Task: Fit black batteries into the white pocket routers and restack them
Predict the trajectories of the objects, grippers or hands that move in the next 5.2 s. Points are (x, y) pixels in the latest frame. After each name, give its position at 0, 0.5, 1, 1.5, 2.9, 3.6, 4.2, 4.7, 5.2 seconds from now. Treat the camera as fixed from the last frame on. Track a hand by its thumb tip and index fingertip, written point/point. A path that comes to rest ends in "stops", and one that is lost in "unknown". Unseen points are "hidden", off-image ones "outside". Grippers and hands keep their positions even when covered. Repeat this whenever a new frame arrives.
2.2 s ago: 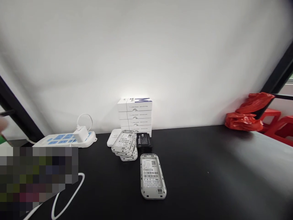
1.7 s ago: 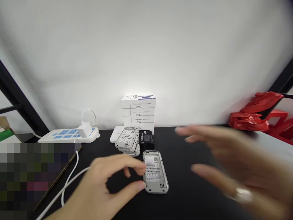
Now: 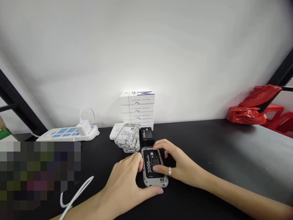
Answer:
white pocket router: (154, 167) (159, 168) (163, 135) (164, 140) stops
white pocket router: (127, 134) (127, 134) (127, 134) (127, 134) (153, 166) (154, 168) (154, 169) (158, 181) (181, 134)
black battery: (153, 164) (158, 165) (162, 134) stops
black battery: (146, 134) (146, 134) (146, 134) (146, 134) (148, 135) (153, 149) (154, 165) (156, 172) (179, 129)
left hand: (160, 189)/(138, 171) (153, 189)/(136, 174) (148, 176)/(136, 181) (148, 176)/(136, 181) (154, 187)/(136, 182) (153, 188)/(136, 183) (155, 186)/(136, 182) (148, 169)/(135, 181) (147, 169)/(134, 180)
right hand: (156, 170)/(155, 152) (162, 194)/(155, 152) (165, 146)/(167, 129) (155, 123)/(160, 125) (150, 143)/(148, 132) (157, 161)/(155, 138) (159, 191)/(149, 157) (166, 202)/(155, 161) (182, 140)/(186, 127)

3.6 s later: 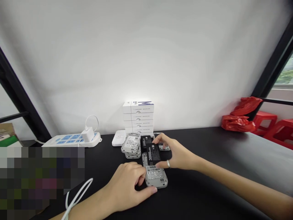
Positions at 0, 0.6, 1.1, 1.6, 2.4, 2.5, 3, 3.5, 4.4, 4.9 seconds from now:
white pocket router: (155, 170) (155, 170) (159, 178) (177, 138) (175, 143) stops
white pocket router: (131, 143) (131, 143) (131, 143) (131, 143) (131, 143) (131, 143) (136, 146) (157, 173) stops
black battery: (153, 153) (155, 168) (157, 174) (176, 136) (174, 139) stops
left hand: (154, 190)/(138, 186) (156, 189)/(139, 186) (150, 172)/(137, 184) (149, 172)/(136, 184) (146, 176)/(135, 184) (146, 176)/(135, 184) (146, 177)/(136, 185) (156, 195)/(136, 187) (154, 189)/(137, 187) (154, 190)/(137, 187)
right hand: (157, 165)/(156, 144) (160, 192)/(150, 162) (166, 203)/(155, 165) (180, 146)/(183, 133) (172, 144)/(170, 131) (165, 139)/(167, 133) (143, 144)/(146, 136) (163, 167)/(164, 156) (149, 150)/(146, 137) (149, 150)/(146, 137)

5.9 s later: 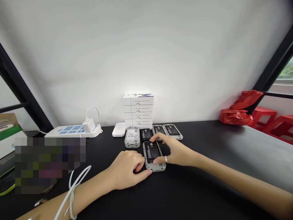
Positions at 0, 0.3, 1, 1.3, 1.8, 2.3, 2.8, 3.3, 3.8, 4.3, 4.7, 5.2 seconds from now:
white pocket router: (154, 156) (154, 156) (170, 153) (170, 153) stops
white pocket router: (132, 136) (132, 136) (132, 136) (132, 136) (132, 136) (144, 139) (149, 156) stops
black battery: (153, 152) (153, 154) (170, 151) stops
black battery: (146, 133) (146, 133) (146, 133) (146, 133) (146, 133) (146, 133) (146, 133) (145, 134) (145, 134) (147, 129) (152, 146) (151, 153)
left hand: (150, 171)/(135, 171) (150, 171)/(136, 170) (151, 170)/(136, 171) (147, 165)/(134, 170) (144, 164)/(133, 171) (150, 171)/(135, 172) (150, 176)/(133, 169) (150, 172)/(134, 168) (150, 172)/(135, 168) (150, 172)/(135, 167) (153, 171)/(135, 166) (152, 170)/(135, 167)
right hand: (156, 162)/(153, 143) (158, 177)/(151, 148) (174, 171)/(166, 149) (173, 170)/(165, 149) (134, 149)/(133, 128) (144, 154)/(142, 127) (153, 167)/(147, 140) (149, 140)/(144, 129) (145, 142)/(143, 126) (146, 127)/(148, 121) (150, 141)/(151, 135) (147, 152)/(147, 145)

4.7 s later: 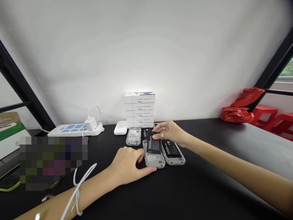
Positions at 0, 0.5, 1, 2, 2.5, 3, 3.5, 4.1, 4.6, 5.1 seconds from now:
white pocket router: (154, 155) (154, 154) (153, 152) (177, 150) (190, 148) (194, 153) stops
white pocket router: (133, 136) (133, 136) (133, 136) (133, 136) (133, 136) (135, 136) (136, 145) (141, 144) (146, 143) (147, 144)
black battery: (154, 143) (153, 151) (153, 150) (177, 147) (188, 146) (191, 149) stops
black battery: (146, 133) (146, 133) (146, 133) (146, 133) (146, 133) (146, 133) (149, 135) (151, 130) (146, 141) (146, 142)
left hand: (155, 168)/(137, 163) (155, 167)/(137, 164) (156, 167)/(137, 165) (145, 149)/(135, 161) (144, 148)/(135, 154) (134, 148)/(138, 124) (135, 160)/(139, 129) (141, 158)/(139, 124) (147, 157)/(141, 125) (147, 157)/(138, 123)
right hand: (152, 138)/(153, 133) (149, 149)/(149, 142) (159, 174)/(148, 142) unknown

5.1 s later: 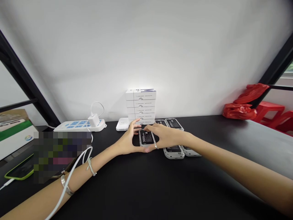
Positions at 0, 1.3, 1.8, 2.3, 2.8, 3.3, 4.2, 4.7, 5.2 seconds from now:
white pocket router: (174, 151) (174, 151) (174, 151) (174, 151) (172, 146) (158, 154) (139, 135) (136, 132) (135, 131)
white pocket router: (147, 139) (172, 121) stops
black battery: (173, 149) (173, 149) (173, 149) (173, 149) (171, 143) (157, 152) (151, 134) (150, 129) (148, 129)
black battery: (146, 137) (171, 120) stops
left hand: (147, 151)/(139, 119) (146, 144)/(145, 139) (146, 146)/(137, 148) (151, 155)/(142, 159) (156, 161)/(145, 163) (164, 178)/(155, 140) (140, 143)/(142, 128) (139, 140)/(135, 128) (140, 139)/(134, 124)
right hand: (148, 152)/(145, 133) (174, 130)/(165, 117) (164, 131)/(165, 124) (155, 191)/(163, 190) (181, 167)/(178, 143) (162, 169)/(156, 145) (150, 141)/(148, 131) (147, 134)/(146, 129) (177, 132)/(169, 113)

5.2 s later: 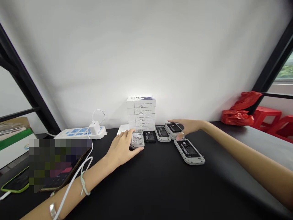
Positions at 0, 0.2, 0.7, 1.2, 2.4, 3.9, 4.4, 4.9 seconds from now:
white pocket router: (162, 133) (162, 133) (162, 133) (162, 133) hidden (161, 159) (158, 154) (139, 137)
white pocket router: (174, 129) (175, 130) (161, 164) (161, 161) (138, 138) (136, 137) (136, 137) hidden
black battery: (162, 131) (162, 131) (162, 131) (162, 131) hidden (160, 155) (159, 148) (152, 133)
black battery: (174, 128) (175, 128) (160, 160) (160, 158) (151, 135) (150, 135) hidden hidden
left hand: (142, 147)/(136, 132) (149, 153)/(144, 136) (171, 186)/(158, 145) (171, 184)/(155, 146) (142, 146)/(137, 126) (168, 180)/(150, 154) (162, 168)/(147, 142) (142, 146)/(131, 134)
right hand: (178, 139)/(169, 120) (176, 140)/(169, 122) (161, 171)/(158, 151) (158, 163)/(157, 151) (148, 135)/(150, 134) (157, 161)/(158, 149) (163, 147)/(162, 133) (152, 133)/(156, 129)

